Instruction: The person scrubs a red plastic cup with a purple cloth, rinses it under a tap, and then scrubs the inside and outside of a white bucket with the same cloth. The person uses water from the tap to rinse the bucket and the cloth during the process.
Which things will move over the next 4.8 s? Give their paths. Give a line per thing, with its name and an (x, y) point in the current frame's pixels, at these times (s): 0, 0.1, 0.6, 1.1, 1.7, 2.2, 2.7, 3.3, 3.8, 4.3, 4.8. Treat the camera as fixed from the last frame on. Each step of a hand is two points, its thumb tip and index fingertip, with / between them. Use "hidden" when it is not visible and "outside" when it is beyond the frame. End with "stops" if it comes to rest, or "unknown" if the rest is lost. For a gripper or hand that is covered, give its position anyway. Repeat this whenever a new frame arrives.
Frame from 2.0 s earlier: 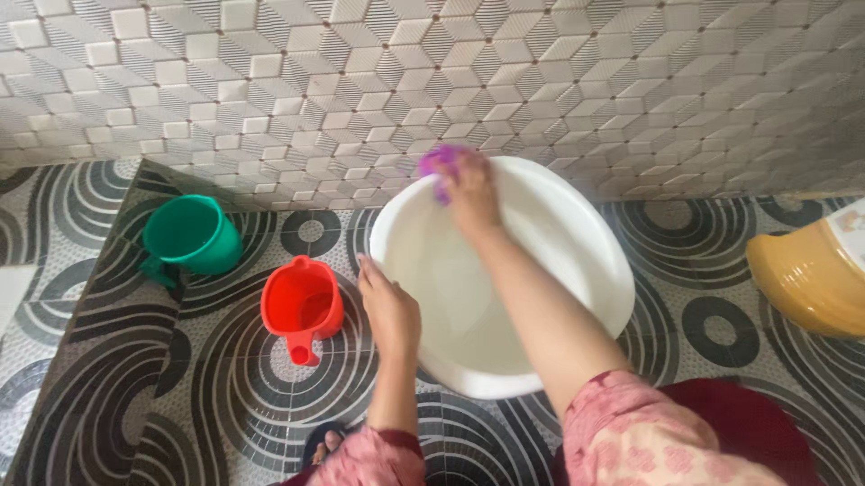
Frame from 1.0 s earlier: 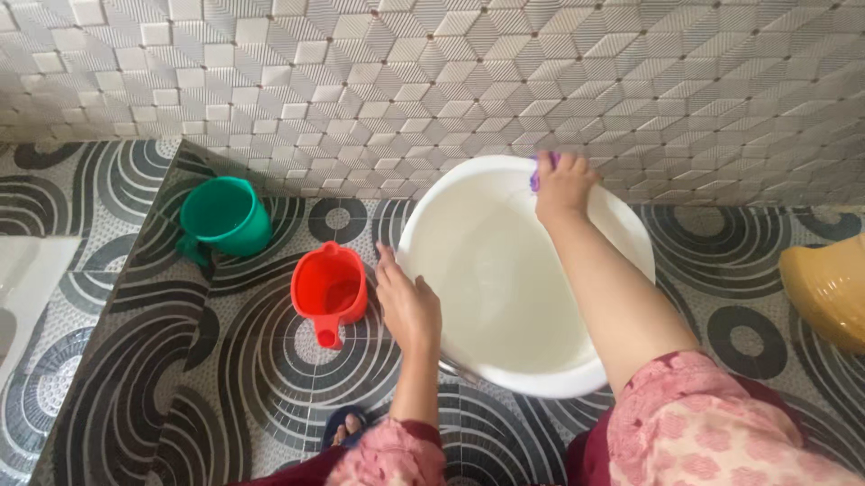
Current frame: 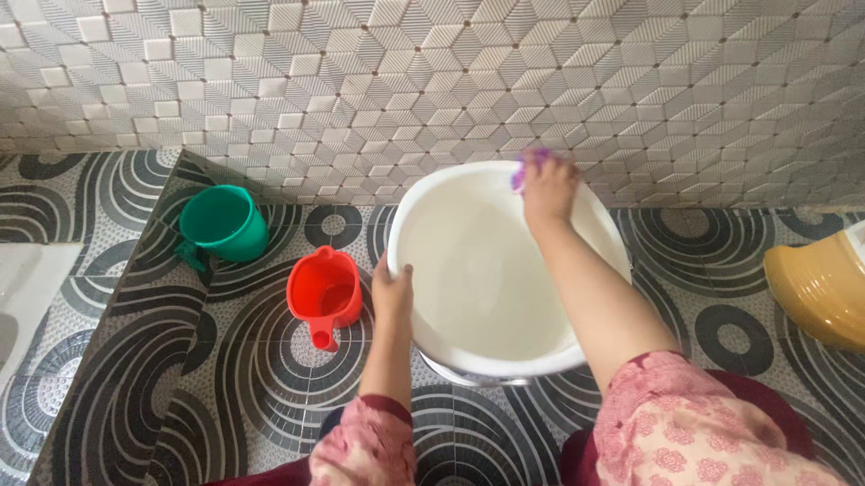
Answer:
white bucket with purple leaf print: (507, 270) (511, 271) (516, 284) (510, 267) (501, 273) (499, 287) (511, 292) (512, 290) (506, 301) (521, 290) (504, 268)
purple cloth: (530, 169) (534, 174) (417, 187) (537, 155) (538, 272) (475, 274) (454, 287) (429, 302) (474, 319) (485, 281) (430, 238)
left hand: (410, 264)/(393, 248) (414, 274)/(388, 263) (423, 237)/(393, 206) (404, 247)/(378, 228) (409, 279)/(401, 247) (424, 295)/(429, 244) (435, 301)/(444, 249) (426, 297)/(437, 265) (412, 299)/(425, 259) (437, 288)/(442, 244) (425, 236)/(426, 230)
right hand: (525, 185)/(524, 148) (538, 187)/(537, 152) (447, 226)/(422, 189) (539, 186)/(537, 149) (531, 256)/(530, 251) (472, 298)/(463, 268) (363, 248)/(354, 222) (421, 303)/(421, 285) (500, 343)/(499, 347) (475, 291)/(481, 258) (409, 265)/(414, 249)

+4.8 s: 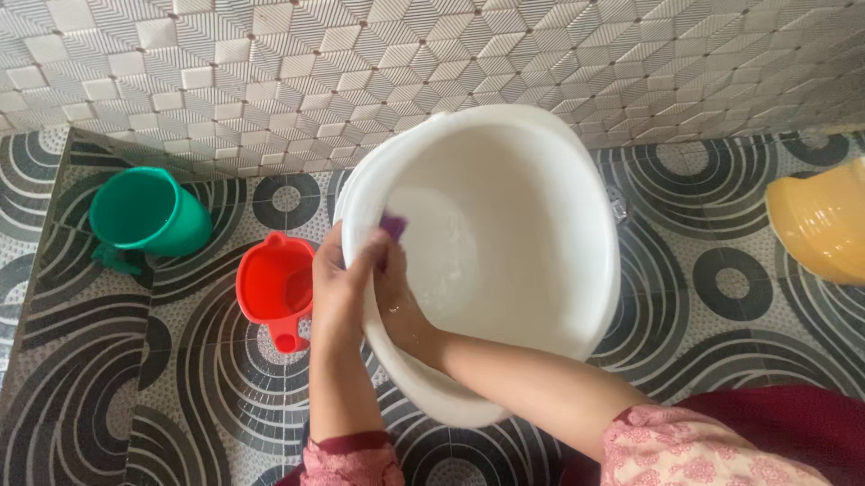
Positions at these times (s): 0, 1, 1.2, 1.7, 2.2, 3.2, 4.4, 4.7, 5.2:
white bucket with purple leaf print: (480, 263) (486, 240) (482, 243) (480, 276) (500, 262) (492, 273) (502, 284) (508, 295) (466, 286)
purple cloth: (391, 229) (549, 112) (538, 115) (453, 130) (364, 178) (350, 192) (469, 136) (418, 164) (450, 223)
left hand: (380, 238)/(382, 226) (372, 269)/(374, 253) (330, 256)/(347, 259) (376, 314)/(356, 290) (376, 264)/(322, 216) (363, 279)/(348, 241) (373, 287)/(369, 236) (377, 292)/(370, 234) (399, 318)/(392, 229)
right hand: (369, 267)/(374, 243) (532, 117)/(552, 101) (524, 125)/(543, 108) (455, 154)/(456, 128) (375, 205)/(364, 183) (355, 218)/(350, 198) (458, 163)/(465, 131) (412, 222)/(412, 171) (451, 247)/(443, 222)

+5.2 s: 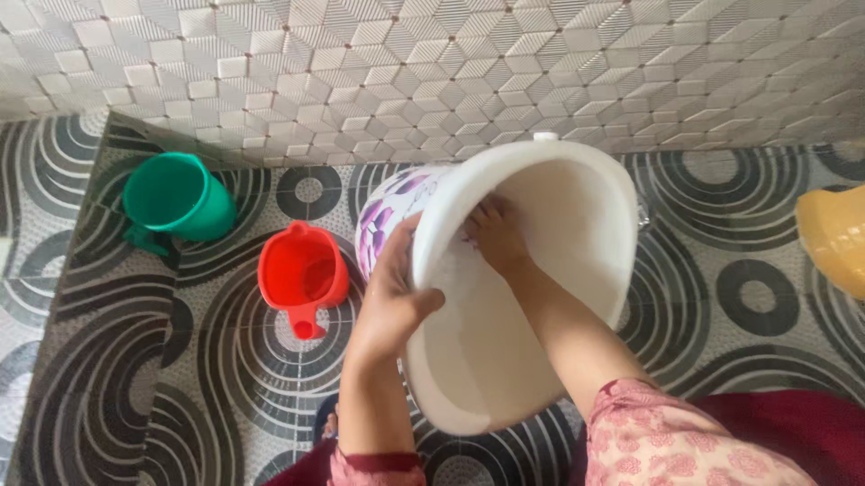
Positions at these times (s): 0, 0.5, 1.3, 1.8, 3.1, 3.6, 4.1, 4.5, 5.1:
white bucket with purple leaf print: (503, 277) (500, 275) (482, 275) (486, 285) (465, 249) (486, 238) (514, 247) (503, 256) (498, 241)
purple cloth: (474, 223) (478, 215) (486, 201) (380, 293) (555, 148) (564, 114) (413, 168) (491, 117) (548, 114)
left hand: (437, 303)/(434, 219) (441, 288)/(438, 209) (382, 289)/(381, 211) (379, 304)/(373, 232) (383, 275)/(364, 205) (407, 291)/(368, 236) (421, 263)/(411, 219) (407, 275)/(400, 238) (396, 279)/(382, 242)
right hand: (474, 246)/(468, 221) (388, 321)/(380, 297) (488, 251)/(477, 216) (375, 306)/(375, 270) (550, 128)/(577, 119) (548, 96)/(569, 81) (415, 191)/(423, 153) (476, 132)/(494, 125) (547, 100)/(565, 90)

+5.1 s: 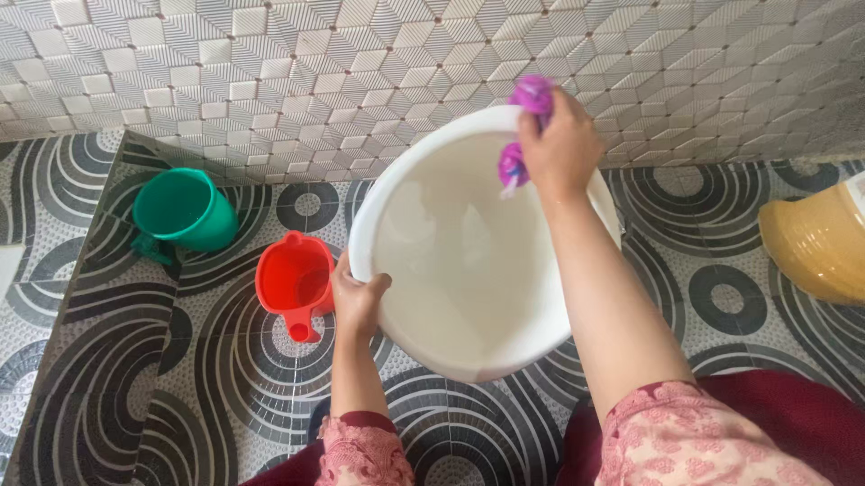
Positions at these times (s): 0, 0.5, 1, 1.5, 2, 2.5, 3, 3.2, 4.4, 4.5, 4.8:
white bucket with purple leaf print: (481, 243) (465, 284) (464, 267) (460, 239) (466, 236) (489, 287) (485, 280) (502, 290) (453, 264) (447, 262) (483, 261)
purple cloth: (524, 124) (443, 164) (433, 165) (534, 159) (457, 170) (479, 287) (463, 251) (442, 308) (400, 348) (435, 366) (542, 230)
left hand: (385, 278)/(372, 244) (396, 255)/(371, 224) (395, 256)/(375, 237) (407, 266)/(387, 246) (380, 280)/(365, 241) (383, 292)/(376, 250) (387, 288)/(380, 254) (399, 286)/(396, 256) (353, 270)/(344, 239) (350, 272)/(341, 241) (385, 271)/(379, 239)
right hand: (522, 112)/(539, 103) (424, 184)/(448, 155) (415, 190)/(446, 153) (537, 144)/(545, 129) (440, 192)/(450, 173) (446, 279)/(441, 258) (438, 268)/(434, 250) (399, 296)/(393, 283) (405, 344)/(395, 337) (442, 364)/(442, 357) (549, 258)/(558, 238)

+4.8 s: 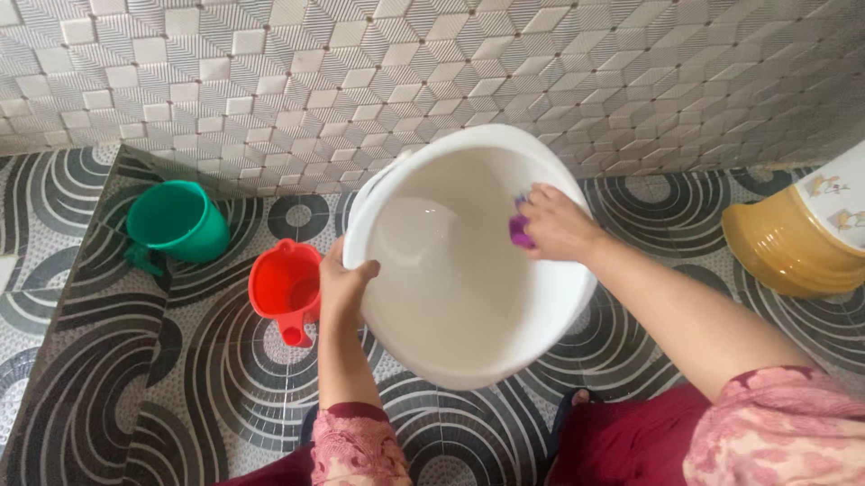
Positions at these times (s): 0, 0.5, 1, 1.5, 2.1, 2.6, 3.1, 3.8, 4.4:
white bucket with purple leaf print: (468, 257) (482, 235) (472, 232) (503, 241) (497, 245) (488, 228) (486, 250) (486, 225) (496, 226)
purple cloth: (522, 228) (551, 153) (562, 144) (520, 130) (482, 176) (433, 204) (478, 190) (441, 199) (518, 178)
left hand: (375, 268)/(369, 239) (383, 255)/(379, 235) (532, 299)/(493, 244) (505, 270)/(489, 266) (416, 268)/(419, 273) (417, 289)/(417, 286) (447, 222)/(437, 225) (405, 267)/(408, 268) (427, 248)/(421, 239)
right hand: (529, 254)/(537, 235) (536, 174)/(574, 141) (552, 157)/(556, 144) (519, 142)/(523, 132) (477, 195)/(481, 165) (442, 238)/(439, 195) (478, 187)/(489, 181) (442, 219)/(438, 178) (523, 178)/(525, 158)

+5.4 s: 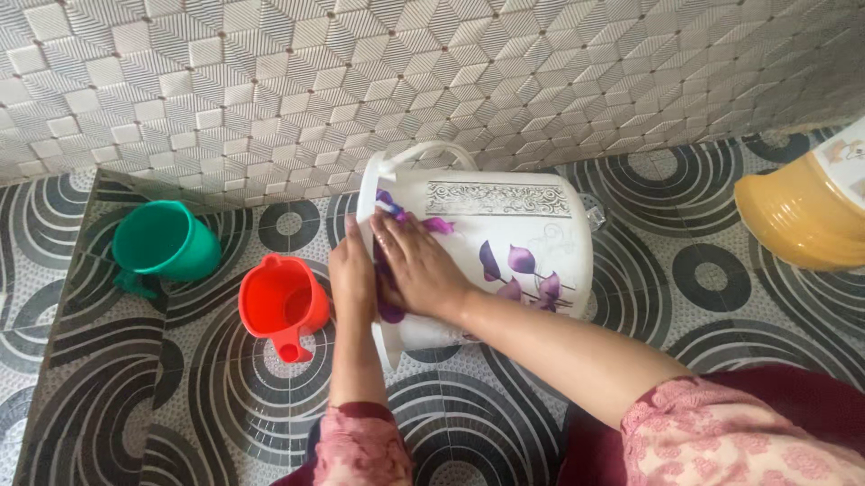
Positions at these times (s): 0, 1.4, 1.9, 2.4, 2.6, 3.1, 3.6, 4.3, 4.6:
white bucket with purple leaf print: (476, 254) (456, 259) (482, 273) (477, 281) (485, 295) (508, 330) (511, 332) (513, 326) (518, 321)
purple cloth: (395, 250) (418, 219) (396, 268) (493, 205) (470, 197) (383, 259) (433, 211) (490, 152) (505, 143)
left hand: (348, 218)/(370, 235) (365, 284)/(357, 284) (405, 266)/(376, 226) (399, 292)/(369, 248) (402, 299)/(377, 259) (389, 274)/(386, 268) (397, 260)/(398, 271) (413, 311)/(405, 274) (430, 313)/(421, 285)
right hand: (378, 272)/(378, 216) (435, 215)/(432, 199) (384, 268)/(389, 241) (510, 181)/(498, 189) (490, 166)/(482, 181) (380, 239)/(386, 224) (432, 190)/(441, 190) (496, 131)/(506, 139) (511, 121)/(520, 125)

